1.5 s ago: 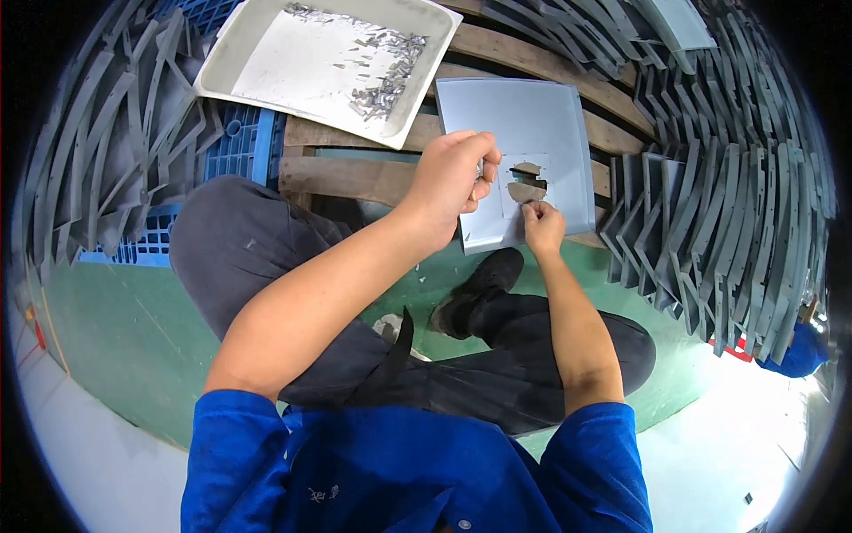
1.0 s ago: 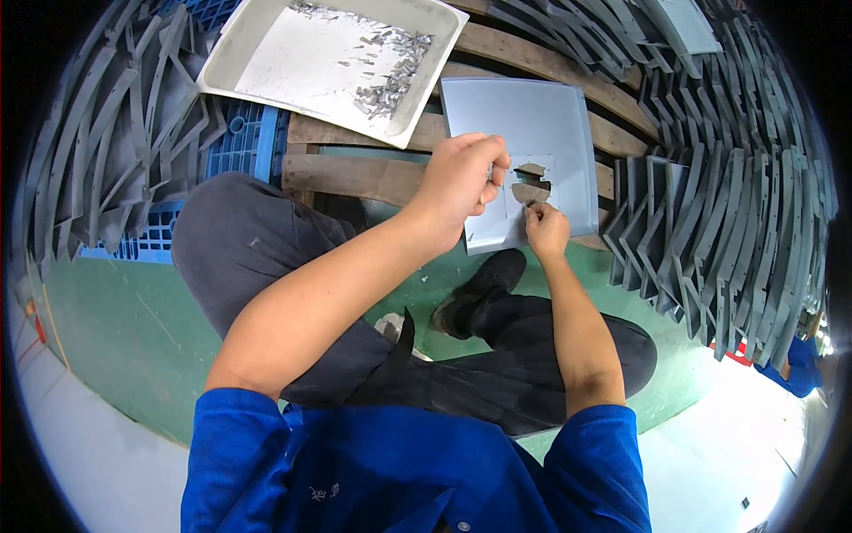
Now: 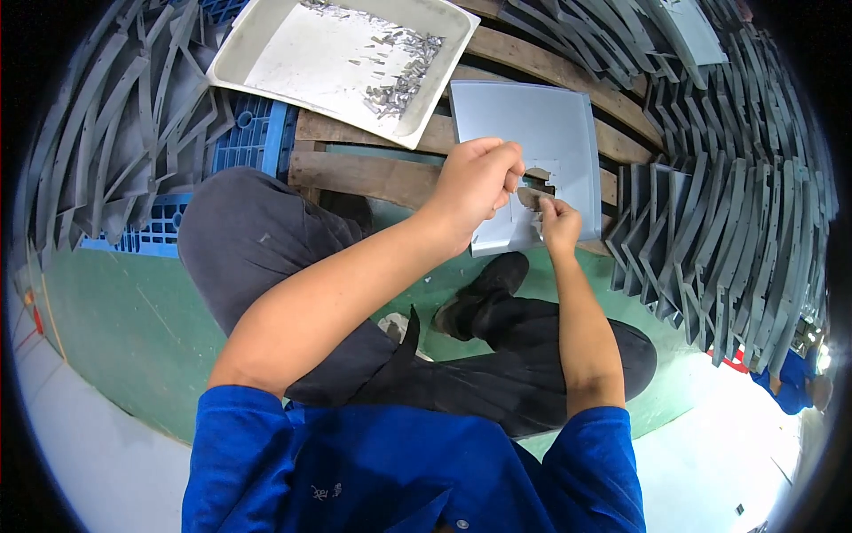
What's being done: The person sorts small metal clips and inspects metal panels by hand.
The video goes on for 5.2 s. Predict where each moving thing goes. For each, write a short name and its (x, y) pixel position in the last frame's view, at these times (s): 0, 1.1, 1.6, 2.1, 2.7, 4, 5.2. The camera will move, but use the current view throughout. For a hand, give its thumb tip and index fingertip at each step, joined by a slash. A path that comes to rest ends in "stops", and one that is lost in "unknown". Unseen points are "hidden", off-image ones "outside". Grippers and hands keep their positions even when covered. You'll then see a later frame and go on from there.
handful of small metal clips: hidden hidden hidden hidden hidden (530, 192) (490, 223)
left hand: (518, 152)/(517, 172) (521, 155)/(520, 174) (520, 156)/(519, 176) (520, 157)/(519, 175) (519, 155)/(519, 174) (498, 120)/(563, 160) (510, 189)/(511, 207)
right hand: (542, 202)/(541, 206) (535, 189)/(535, 184) (536, 189)/(535, 183) (529, 188)/(531, 189) (550, 178)/(551, 180) (558, 232)/(564, 215) (533, 206)/(539, 199)

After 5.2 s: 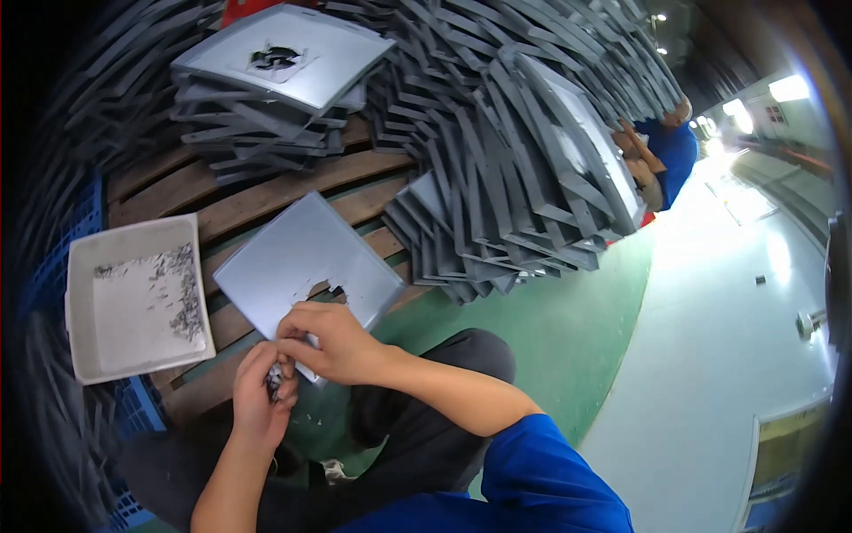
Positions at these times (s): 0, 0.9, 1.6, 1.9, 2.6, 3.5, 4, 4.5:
handful of small metal clips: (274, 380) hidden hidden hidden (279, 354) (280, 362) (288, 372) (291, 370)
left hand: (269, 347)/(278, 358) (350, 376)/(357, 393) (350, 372)/(347, 395) (350, 370)/(346, 393) (238, 328)/(280, 311) (234, 331)/(283, 309) (237, 330)/(298, 312) (239, 330)/(305, 314)
right hand: (288, 347)/(289, 338) (328, 292)/(329, 287) (328, 293)/(329, 289) (323, 295)/(329, 291) (308, 327)/(299, 313) (317, 335)/(303, 325) (308, 357)/(292, 345) (316, 340)/(302, 330)

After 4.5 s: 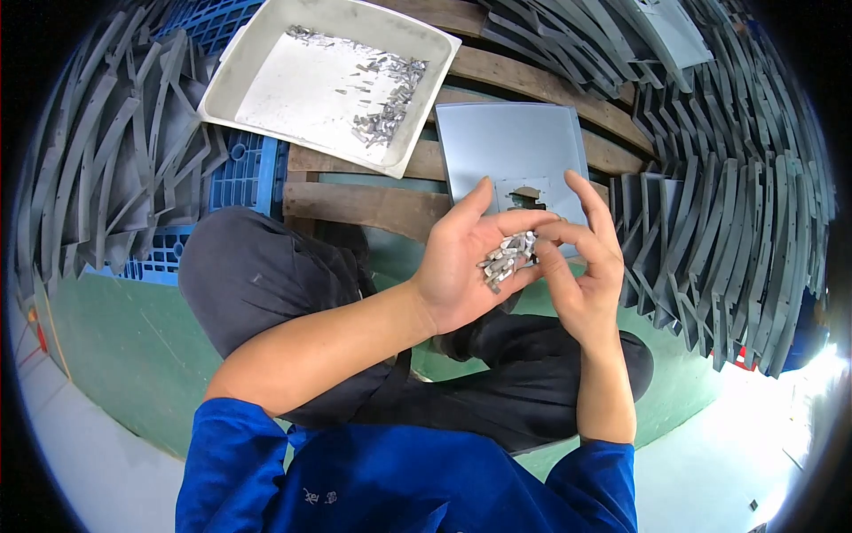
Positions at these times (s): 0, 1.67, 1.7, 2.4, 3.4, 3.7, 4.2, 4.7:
handful of small metal clips: (509, 257) (506, 267) (507, 267) (500, 277) (501, 275) hidden hidden hidden
small metal clip: hidden hidden hidden (525, 258) (533, 238) (577, 203) (542, 201) (539, 202)
left hand: (483, 179)/(560, 217) (481, 181)/(552, 231) (482, 181)/(552, 231) (504, 198)/(551, 240) (527, 242)/(520, 266) (527, 274)/(516, 294) (514, 313)/(496, 331) (516, 310)/(500, 328)
right hand: (550, 248)/(548, 230) (562, 256)/(556, 247) (556, 260)/(549, 249) (537, 263)/(530, 257) (538, 243)/(532, 243) (579, 203)/(576, 203) (549, 206)/(548, 204) (544, 206)/(545, 203)

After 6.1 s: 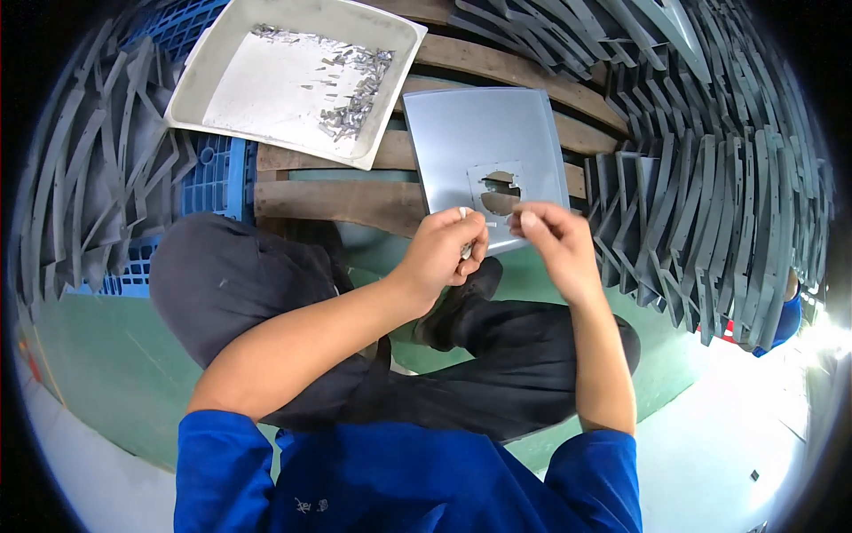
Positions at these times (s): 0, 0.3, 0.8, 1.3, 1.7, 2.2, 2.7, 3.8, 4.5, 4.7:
small metal clip: hidden (497, 235) (510, 201) (517, 183) (518, 185) (513, 186) hidden hidden hidden hidden
left hand: (481, 222)/(478, 240) (493, 227)/(491, 248) (495, 257)/(488, 273) (495, 272)/(485, 296) (496, 272)/(485, 297) (494, 276)/(482, 298) (478, 285)/(466, 304) (464, 267)/(478, 267) (486, 282)/(483, 293) (486, 315)/(480, 328)
right hand: (521, 219)/(514, 212) (500, 246)/(500, 238) (539, 168)/(537, 174) (524, 178)/(524, 182) (525, 178)/(525, 180) (518, 178)/(522, 179) (507, 179)/(503, 179) (468, 256)/(475, 256) (528, 211)/(526, 216) (529, 219)/(527, 219)

